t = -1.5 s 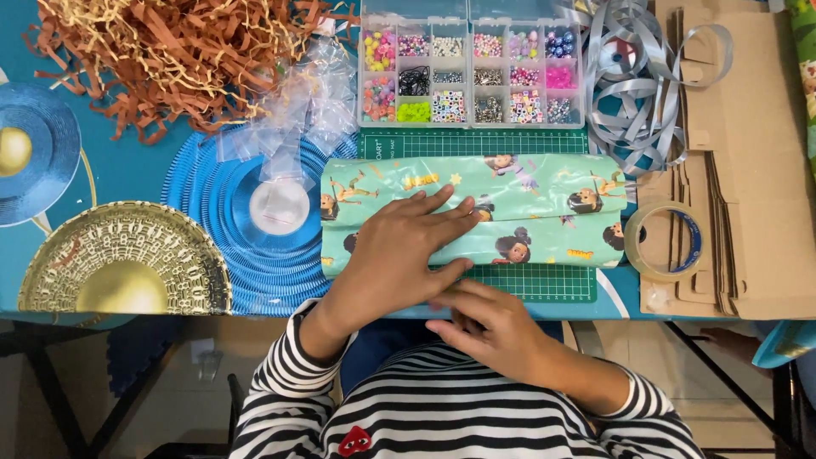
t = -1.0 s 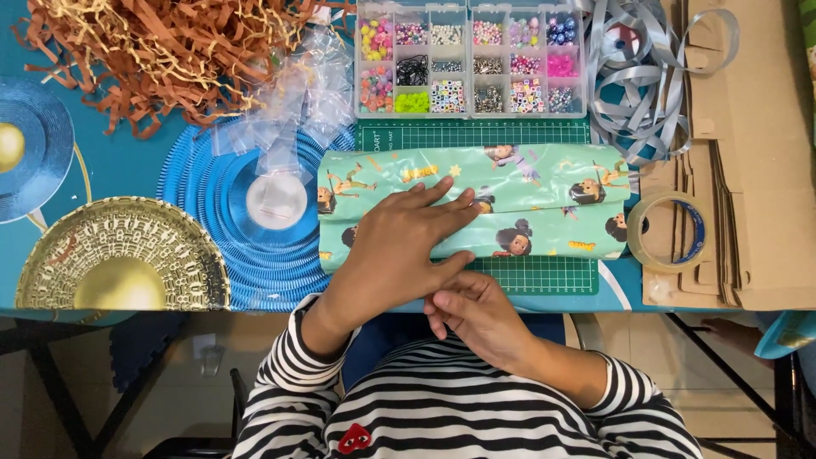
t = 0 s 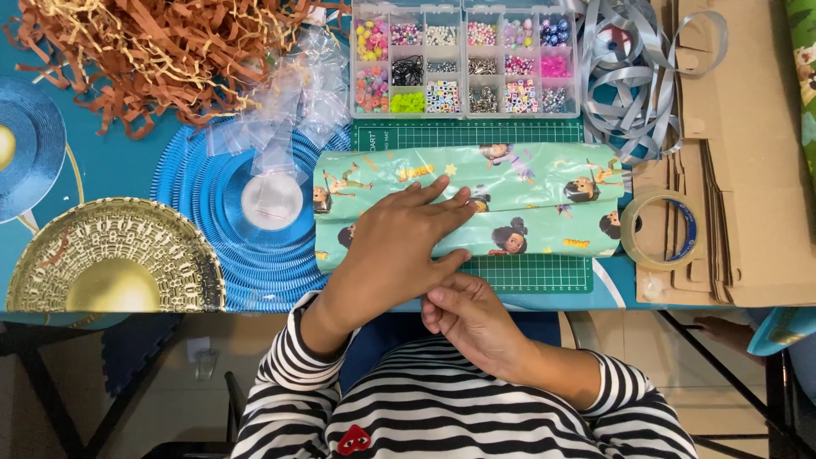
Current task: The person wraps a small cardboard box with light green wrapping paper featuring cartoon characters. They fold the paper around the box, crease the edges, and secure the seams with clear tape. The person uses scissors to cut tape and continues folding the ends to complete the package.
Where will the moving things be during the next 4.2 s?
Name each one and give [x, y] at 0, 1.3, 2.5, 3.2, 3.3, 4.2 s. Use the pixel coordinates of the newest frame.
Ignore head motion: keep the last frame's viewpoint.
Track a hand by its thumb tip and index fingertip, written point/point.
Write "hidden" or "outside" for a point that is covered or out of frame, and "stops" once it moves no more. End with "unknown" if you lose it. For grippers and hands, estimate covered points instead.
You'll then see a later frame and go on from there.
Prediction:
right hand: [431, 290]/[430, 300] [429, 294]/[432, 311] [443, 307]/[437, 302] [525, 246]/[535, 232] [520, 225]/[532, 214] [487, 210]/[491, 171]

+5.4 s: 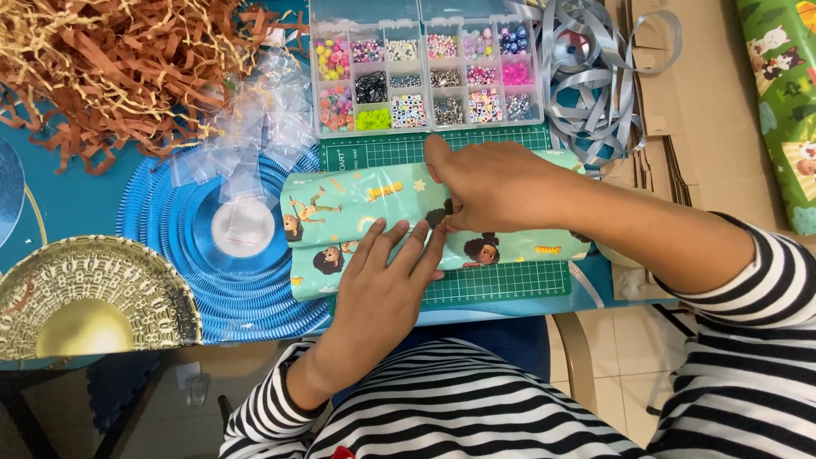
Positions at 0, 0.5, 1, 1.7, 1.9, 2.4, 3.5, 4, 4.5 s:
box wrapped in light green cartoon paper: [437, 219] [435, 221] [437, 226] [384, 235] [395, 234] [381, 225] [434, 199] stops
roll of clear tape: [625, 236] [625, 236] [625, 236] [625, 236] [625, 236] [625, 236] [556, 227] [472, 248] [467, 262]
left hand: [448, 268]/[445, 232] [444, 266]/[449, 228] [450, 276]/[444, 229] [376, 288]/[387, 254] [428, 300]/[422, 237] [469, 264]/[470, 212] [555, 312]/[567, 233] [497, 310]/[505, 283] [502, 325]/[444, 262]
right hand: [451, 228]/[440, 182] [456, 233]/[464, 174] [476, 207]/[476, 150] [497, 228]/[489, 208] [468, 288]/[481, 221] [463, 288]/[482, 223] [558, 285]/[570, 264] [532, 284]/[528, 231] [497, 269]/[484, 260]

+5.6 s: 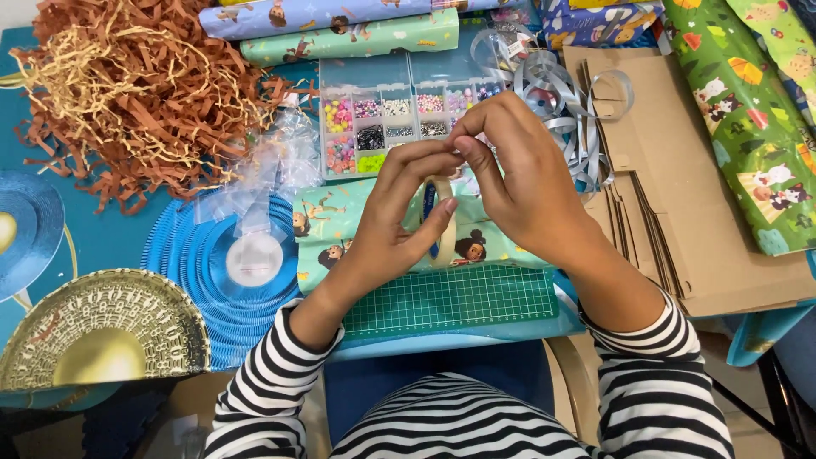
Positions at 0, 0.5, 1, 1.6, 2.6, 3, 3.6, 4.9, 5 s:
black-handled scissors: hidden [566, 243] [616, 252] [521, 198] [498, 166] [538, 102] [510, 168] [519, 210] [520, 200]
left hand: [452, 197]/[460, 159] [445, 203]/[444, 151] [438, 212]/[436, 155] [436, 210]/[433, 155] [438, 212]/[425, 144] [439, 215]/[370, 122] [434, 207]/[366, 127] [451, 210]/[409, 152] [450, 211]/[407, 152]
right hand: [462, 134]/[451, 142] [580, 253]/[581, 238] [648, 273]/[632, 236] [547, 238]/[529, 175] [542, 189]/[507, 129] [468, 148]/[503, 105] [441, 215]/[476, 170] [459, 194]/[502, 180] [454, 183]/[502, 171]

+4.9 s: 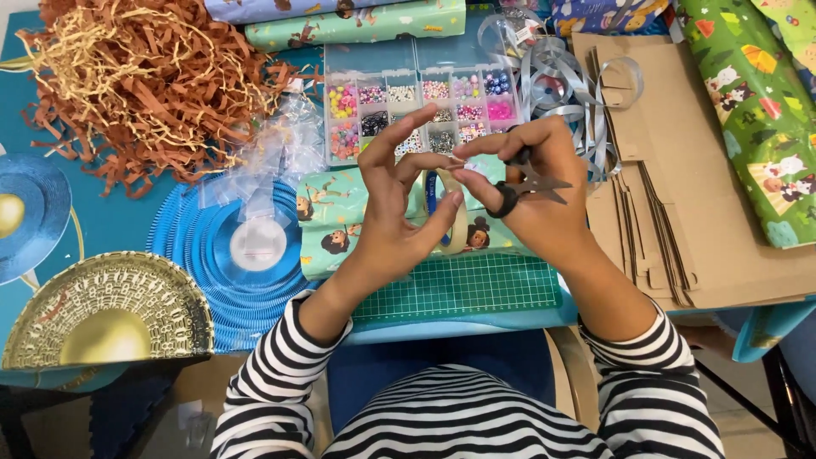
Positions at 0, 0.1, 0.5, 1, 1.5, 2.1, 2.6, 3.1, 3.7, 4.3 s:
roll of clear tape: [446, 210] [447, 209] [443, 210] [441, 208] [440, 207] [441, 210] [442, 212] [444, 216] [434, 214] [598, 244]
black-handled scissors: [525, 185] [527, 175] [533, 157] [526, 136] [515, 178] [512, 168] [506, 167] [607, 194] [564, 207] [564, 207]
left hand: [457, 189]/[416, 128] [456, 191]/[413, 128] [447, 181]/[450, 169] [441, 174]/[459, 152] [439, 171]/[451, 141] [444, 180]/[456, 149] [449, 183]/[453, 133] [446, 185]/[441, 130] [432, 184]/[402, 144] [433, 222]/[404, 169]
right hand: [465, 172]/[508, 158] [460, 162]/[509, 149] [457, 153]/[510, 134] [455, 137]/[489, 111] [510, 223]/[532, 148] [534, 189]/[535, 152] [522, 183]/[533, 151] [604, 221]/[622, 185] [492, 252]/[490, 229] [581, 279]/[592, 267]

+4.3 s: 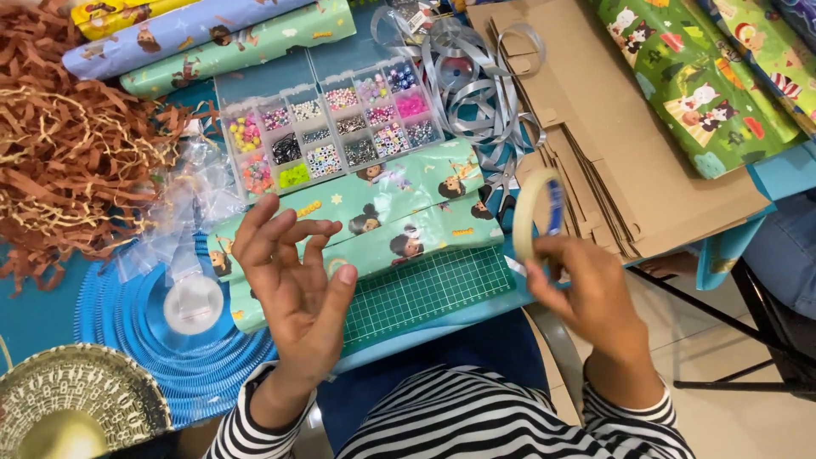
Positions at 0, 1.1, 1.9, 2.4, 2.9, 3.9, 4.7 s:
box wrapped in light green cartoon paper: [357, 229] [357, 229] [357, 229] [339, 235] [339, 234] [342, 240] [346, 242]
roll of clear tape: [539, 224] [552, 197] stops
left hand: [343, 265]/[292, 221] [383, 336]/[359, 257] [372, 239]/[345, 206] [440, 226]/[435, 208] [437, 207]/[409, 220] [441, 227]/[422, 227] [435, 233]/[447, 188]
right hand: [526, 268]/[536, 253] [422, 257]/[419, 255] [372, 325]/[398, 326] [451, 243]/[438, 213] [437, 270]/[434, 234] [451, 261]/[446, 254] [453, 221]/[454, 224]

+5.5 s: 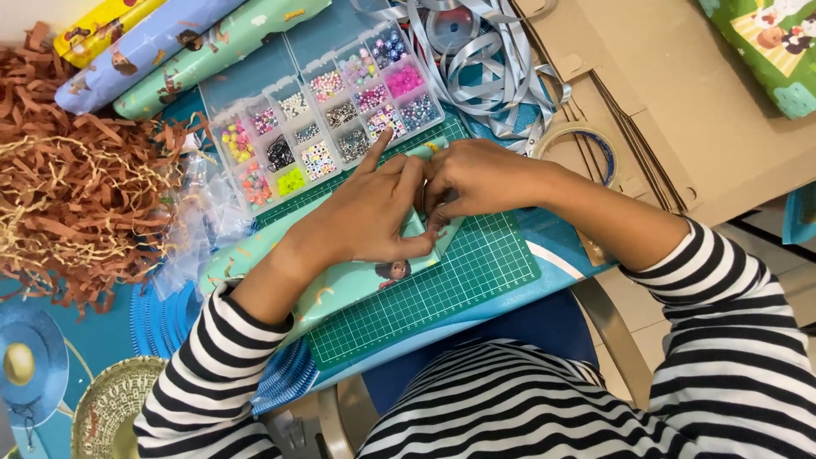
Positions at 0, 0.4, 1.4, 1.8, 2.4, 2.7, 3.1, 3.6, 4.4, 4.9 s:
box wrapped in light green cartoon paper: [337, 249] [330, 255] [317, 258] stops
left hand: [439, 240]/[425, 189] [437, 244]/[438, 189] [432, 278]/[416, 257] [432, 275]/[422, 256] [435, 268]/[423, 254] [434, 267]/[424, 254] [437, 267]/[426, 254] [437, 270]/[418, 257] stops
right hand: [428, 229]/[441, 216] [411, 221]/[419, 189] [409, 195]/[387, 168] [419, 202]/[410, 186] [437, 193]/[421, 164] [432, 217]/[428, 214] [423, 225]/[427, 209] [432, 209]/[428, 200] [430, 222]/[437, 192] [433, 203]/[449, 197]

